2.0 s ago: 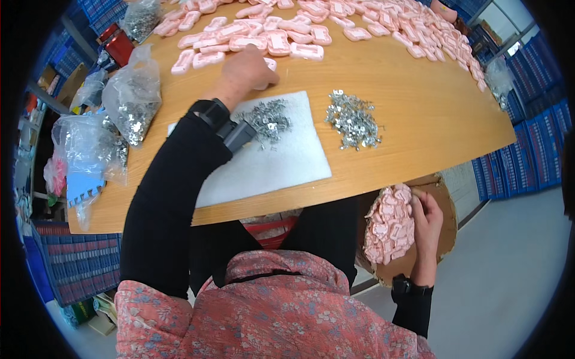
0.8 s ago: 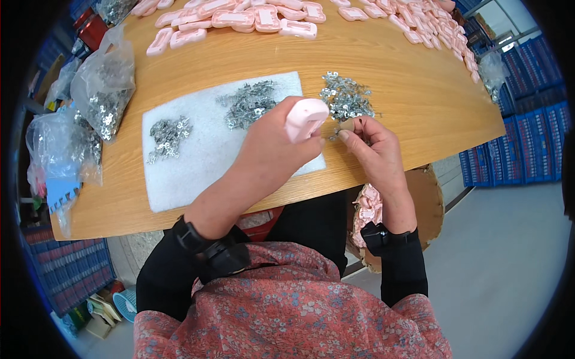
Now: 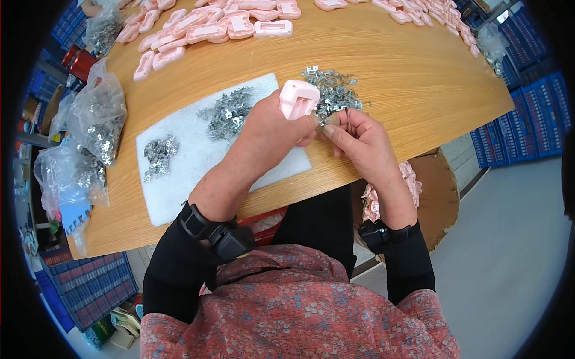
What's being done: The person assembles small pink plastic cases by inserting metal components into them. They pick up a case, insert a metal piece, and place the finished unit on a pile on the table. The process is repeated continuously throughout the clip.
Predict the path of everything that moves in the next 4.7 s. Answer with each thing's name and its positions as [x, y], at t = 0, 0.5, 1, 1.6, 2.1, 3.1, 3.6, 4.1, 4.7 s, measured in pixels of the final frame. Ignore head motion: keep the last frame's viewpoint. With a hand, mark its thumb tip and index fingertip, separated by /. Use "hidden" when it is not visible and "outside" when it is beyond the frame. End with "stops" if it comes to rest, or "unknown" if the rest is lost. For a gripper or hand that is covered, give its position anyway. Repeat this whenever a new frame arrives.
pink plastic case: [298, 102] [293, 102] [289, 120] [296, 127] [286, 125] [286, 177] [288, 185] [255, 172] [237, 175]
thin metal pick tool: [348, 119] [351, 115] [347, 127] hidden hidden [306, 155] [318, 140] [328, 146] [270, 198]
small metal contact: [321, 124] [323, 123] [317, 132] [319, 137] [319, 132] [286, 156] [290, 166] hidden hidden
left hand: [315, 122]/[308, 108] [313, 120]/[307, 106] [311, 132]/[310, 118] [316, 142]/[316, 121] [311, 134]/[307, 122] [271, 142]/[302, 146] [275, 161]/[289, 142] [254, 152]/[277, 146] [237, 148]/[268, 151]
right hand: [327, 129]/[327, 129] [329, 120]/[330, 128] [327, 130]/[326, 123] [325, 131]/[326, 134] [322, 137]/[320, 134] [301, 159]/[305, 149] [295, 159]/[303, 159] [298, 155]/[301, 154] [268, 190]/[260, 174]

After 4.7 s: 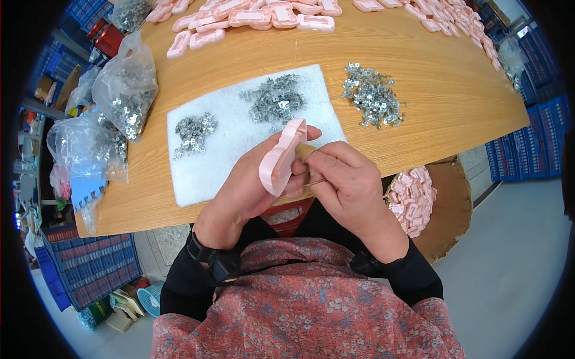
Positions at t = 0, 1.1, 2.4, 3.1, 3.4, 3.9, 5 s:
pink plastic case: [282, 157] [223, 185] [230, 172] [237, 170] [243, 178] [242, 178] [197, 188]
thin metal pick tool: [314, 183] [232, 126] [261, 141] [269, 130] [272, 125] [280, 128] [250, 95]
left hand: [287, 130]/[314, 137] [209, 164]/[246, 155] [205, 146]/[242, 138] [211, 144]/[246, 135] [225, 159]/[236, 135] [233, 158]/[250, 146] [181, 174]/[199, 149]
right hand: [312, 175]/[308, 158] [232, 130]/[233, 119] [239, 152]/[242, 146] [249, 153]/[248, 140] [248, 152]/[252, 147] [248, 151]/[250, 140] [255, 102]/[253, 92]

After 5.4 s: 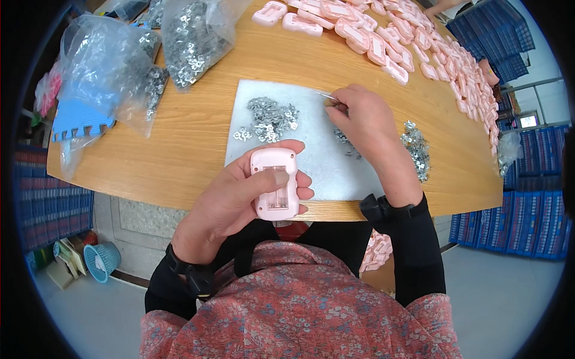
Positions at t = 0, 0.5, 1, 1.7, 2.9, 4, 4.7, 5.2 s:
pink plastic case: [275, 184] [298, 157] [305, 165] [308, 175] [313, 181] [391, 226] hidden hidden
thin metal pick tool: [331, 98] [352, 156] [342, 156] [329, 155] [372, 158] hidden hidden hidden
small metal contact: hidden [329, 158] [339, 161] [314, 155] hidden hidden hidden hidden
left hand: [283, 170]/[295, 144] [325, 159]/[315, 123] [326, 152]/[328, 134] [300, 130]/[334, 148] [316, 162]/[335, 166] [395, 211]/[392, 189] [381, 35]/[376, 13] [348, 21]/[329, 7]
right hand: [334, 111]/[339, 103] [338, 162]/[340, 152] [344, 163]/[346, 165] [327, 161]/[333, 154] [348, 168]/[346, 156] [410, 214]/[404, 208] [440, 229]/[440, 224] [397, 39]/[402, 36]

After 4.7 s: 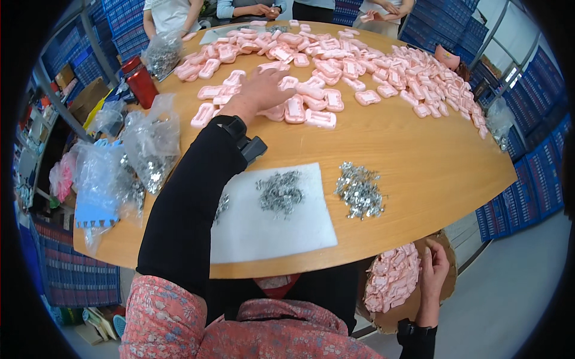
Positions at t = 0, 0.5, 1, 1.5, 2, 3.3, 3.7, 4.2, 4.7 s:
pink plastic case: hidden hidden hidden hidden hidden [333, 106] [251, 207] [252, 266] [246, 253]
pink plastic case: [320, 118] [320, 118] [319, 145] stops
pink plastic case: [295, 109] [295, 109] [291, 145] stops
pink plastic case: [264, 109] [264, 109] [257, 154] [255, 160] stops
pink plastic case: [226, 118] [226, 118] [213, 149] [194, 171] stops
pink plastic case: hidden [310, 89] [293, 111] [293, 117] stops
left hand: [294, 94]/[287, 73] [267, 93]/[254, 84] [266, 109]/[244, 111] [284, 86]/[281, 66] [275, 100]/[261, 97] [261, 113]/[258, 109] [246, 209]/[250, 174] [258, 260]/[263, 228] [244, 235]/[269, 228]
right hand: [427, 250]/[426, 244] [315, 87]/[324, 79] [290, 112]/[295, 103] [357, 94]/[365, 81] [311, 106]/[315, 88] [336, 117]/[337, 98] [278, 235]/[259, 217] [290, 289]/[285, 273] [312, 225]/[314, 218]

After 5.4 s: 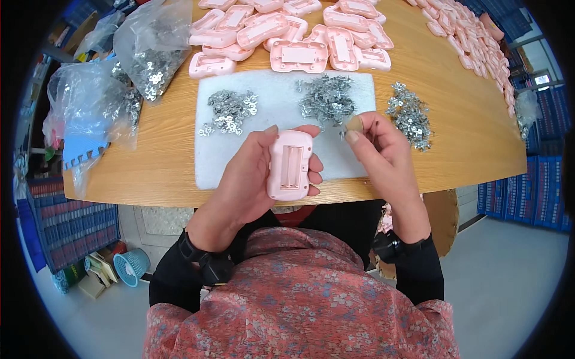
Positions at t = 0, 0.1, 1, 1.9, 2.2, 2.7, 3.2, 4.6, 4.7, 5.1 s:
pink plastic case: [290, 165] [292, 164] [301, 144] [309, 172] [309, 172] [311, 170] [315, 171] [303, 197] [295, 183] [290, 165]
thin metal pick tool: [370, 130] [367, 136] [360, 143] [360, 161] [363, 156] [351, 152] [348, 151] [365, 168] [411, 156] [396, 146]
small metal contact: [343, 134] [336, 143] [334, 163] [335, 163] [336, 162] [327, 152] [326, 152] hidden hidden hidden
left hand: [273, 128]/[317, 132] [277, 129]/[322, 134] [257, 102]/[302, 99] [306, 140]/[334, 133] [303, 134]/[331, 134] [307, 138]/[332, 136] [309, 138]/[331, 136] [312, 174]/[330, 168] [301, 160]/[323, 148] [296, 140]/[304, 124]
right hand: [347, 139]/[348, 133] [345, 143]/[343, 140] [338, 162]/[333, 156] [339, 163]/[344, 156] [341, 164]/[344, 159] [334, 158]/[339, 149] [337, 157]/[344, 147] [350, 170]/[352, 163] [390, 157]/[393, 151] [395, 148]/[398, 142]

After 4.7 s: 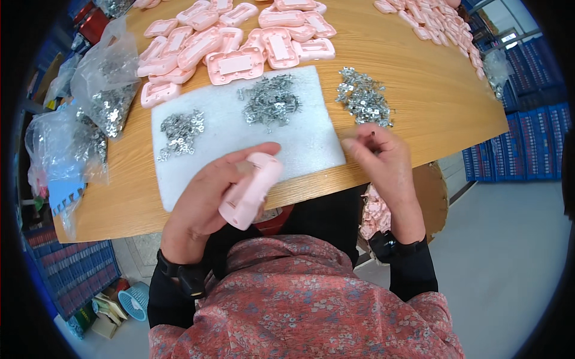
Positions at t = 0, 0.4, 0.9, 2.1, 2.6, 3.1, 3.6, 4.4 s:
pink plastic case: [251, 190] [241, 174] [252, 168] [236, 139] [178, 171] [172, 178] [185, 167] [205, 175]
thin metal pick tool: [370, 139] [354, 132] [354, 129] [323, 158] [290, 138] [212, 122] [221, 130] [243, 148]
left hand: [249, 167]/[274, 150] [239, 148]/[250, 130] [237, 139]/[269, 128] [201, 113]/[248, 92] [148, 154]/[181, 123] [143, 163]/[173, 134] [195, 158]/[197, 133] [178, 149]/[214, 134]
right hand: [347, 144]/[350, 137] [354, 134]/[356, 128] [348, 134]/[357, 132] [298, 162]/[302, 158] [280, 145]/[282, 133] [215, 128]/[217, 121] [220, 164]/[212, 156] [222, 156]/[224, 148]

